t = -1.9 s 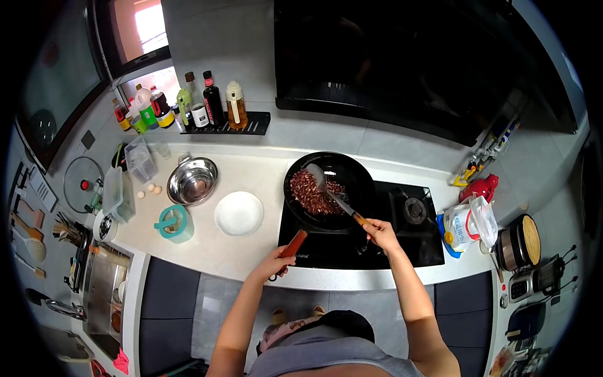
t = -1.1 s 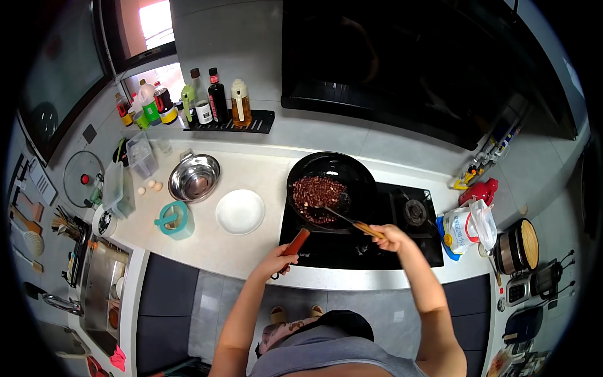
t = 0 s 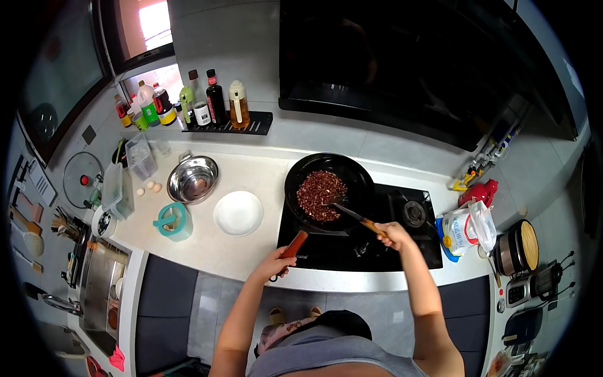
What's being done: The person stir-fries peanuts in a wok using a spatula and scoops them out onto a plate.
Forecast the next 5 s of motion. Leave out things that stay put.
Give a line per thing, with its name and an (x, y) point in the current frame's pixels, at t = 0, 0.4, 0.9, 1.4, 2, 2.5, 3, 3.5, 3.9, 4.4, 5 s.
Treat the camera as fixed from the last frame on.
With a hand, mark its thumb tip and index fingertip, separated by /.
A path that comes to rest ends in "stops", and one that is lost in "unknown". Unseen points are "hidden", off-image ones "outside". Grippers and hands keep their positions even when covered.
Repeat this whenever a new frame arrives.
metal spatula with wooden handle: (352, 214) (342, 200) (368, 228) (348, 199) (354, 201) (360, 203) (362, 222) (337, 203) (378, 220) (349, 193) (378, 236)
right hand: (375, 224)/(375, 231) (361, 228)/(361, 226) (407, 249)/(405, 237) (366, 228)/(366, 216) (375, 225)/(376, 214) (383, 214)/(380, 217) (390, 242)/(392, 232) (358, 228)/(355, 216) (408, 244)/(403, 232) (361, 219)/(363, 207) (408, 256)/(402, 245)

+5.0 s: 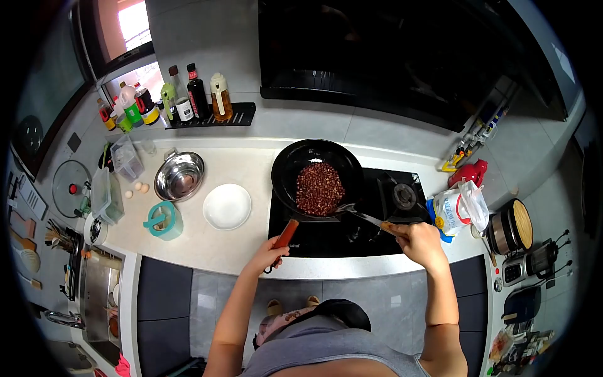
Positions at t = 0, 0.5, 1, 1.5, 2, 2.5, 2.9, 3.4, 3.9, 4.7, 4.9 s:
metal spatula with wooden handle: (368, 219) (347, 187) (358, 195) (359, 210) (327, 181) (362, 194) (328, 186) (358, 215) (345, 187) (320, 183) (334, 206)
right hand: (401, 238)/(394, 227) (365, 215)/(362, 202) (386, 214)/(380, 204) (392, 228)/(387, 218) (348, 208)/(349, 197) (390, 197)/(385, 205) (355, 205)/(354, 209) (396, 232)/(391, 220) (365, 217)/(359, 201) (339, 209)/(339, 197) (364, 230)/(360, 216)

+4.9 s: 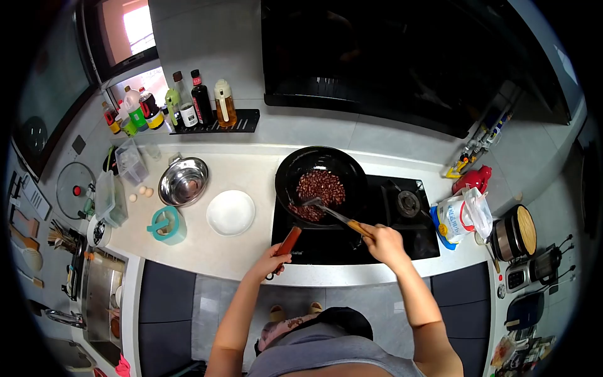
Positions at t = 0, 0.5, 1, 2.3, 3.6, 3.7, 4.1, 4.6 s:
metal spatula with wooden handle: (337, 215) (339, 199) (338, 215) (352, 190) (366, 221) (347, 214) (350, 194) (332, 214)
right hand: (367, 239)/(363, 225) (361, 224)/(360, 211) (367, 241)/(363, 229) (373, 213)/(373, 203) (400, 237)/(397, 225) (378, 231)/(373, 220) (373, 223)/(367, 208) (359, 248)/(354, 232)

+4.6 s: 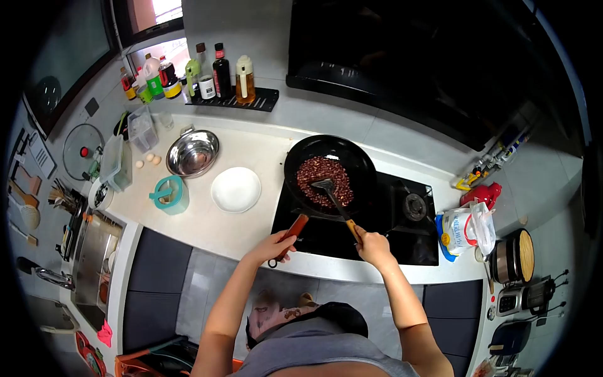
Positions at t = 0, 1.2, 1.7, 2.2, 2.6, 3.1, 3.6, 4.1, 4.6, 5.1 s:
left hand: (295, 238)/(296, 237) (230, 163)/(237, 160) (227, 163)/(232, 160) (250, 159)/(254, 157) (255, 169)/(258, 167) (281, 166)/(285, 163) (274, 153)/(275, 151) (285, 147)/(278, 159) (290, 216)/(285, 216) (296, 232)/(292, 234)
right hand: (361, 243)/(358, 226) (281, 147)/(286, 148) (283, 146)/(287, 147) (266, 177)/(270, 179) (265, 179)/(268, 179) (252, 177)/(256, 174) (283, 174)/(292, 166) (325, 202)/(325, 204) (385, 228)/(387, 225) (363, 242)/(361, 230)

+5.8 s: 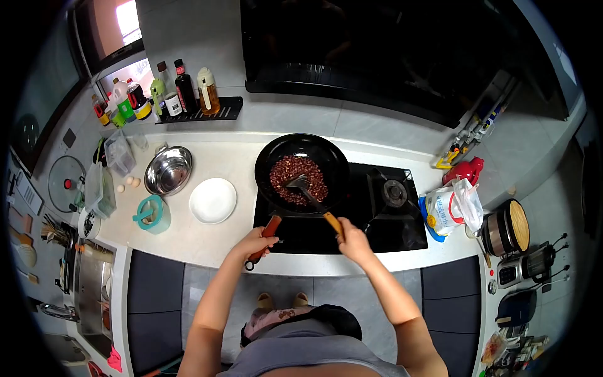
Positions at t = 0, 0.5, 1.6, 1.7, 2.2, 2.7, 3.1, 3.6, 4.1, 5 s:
metal spatula with wooden handle: (317, 204) (327, 193) (319, 175) (331, 179) (323, 182) (347, 184) (314, 184) (327, 210) (325, 187) (341, 187)
right hand: (338, 236)/(341, 219) (353, 215)/(347, 203) (340, 206)/(341, 192) (360, 210)/(358, 196) (345, 209)/(346, 195) (374, 190)/(371, 195) (339, 201)/(337, 200) (367, 230)/(364, 218) (346, 215)/(341, 200) (374, 213)/(369, 200)

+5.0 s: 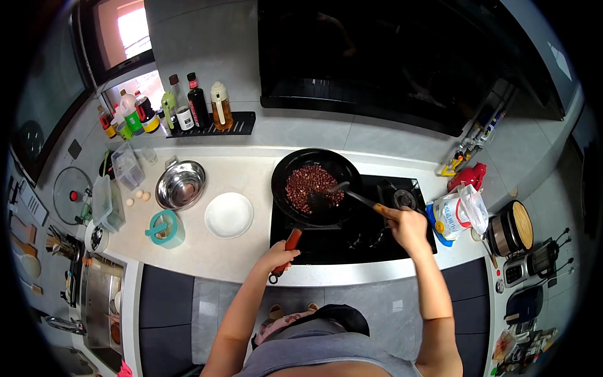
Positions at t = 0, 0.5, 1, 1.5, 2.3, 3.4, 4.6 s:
metal spatula with wooden handle: (362, 199) (342, 185) (344, 223) (350, 187) (348, 183) (367, 192) (327, 201)
right hand: (392, 222)/(387, 210) (365, 209)/(363, 197) (376, 241)/(371, 231) (374, 217)/(375, 205) (372, 210)/(372, 198) (396, 192)/(397, 200) (353, 221)/(347, 208)

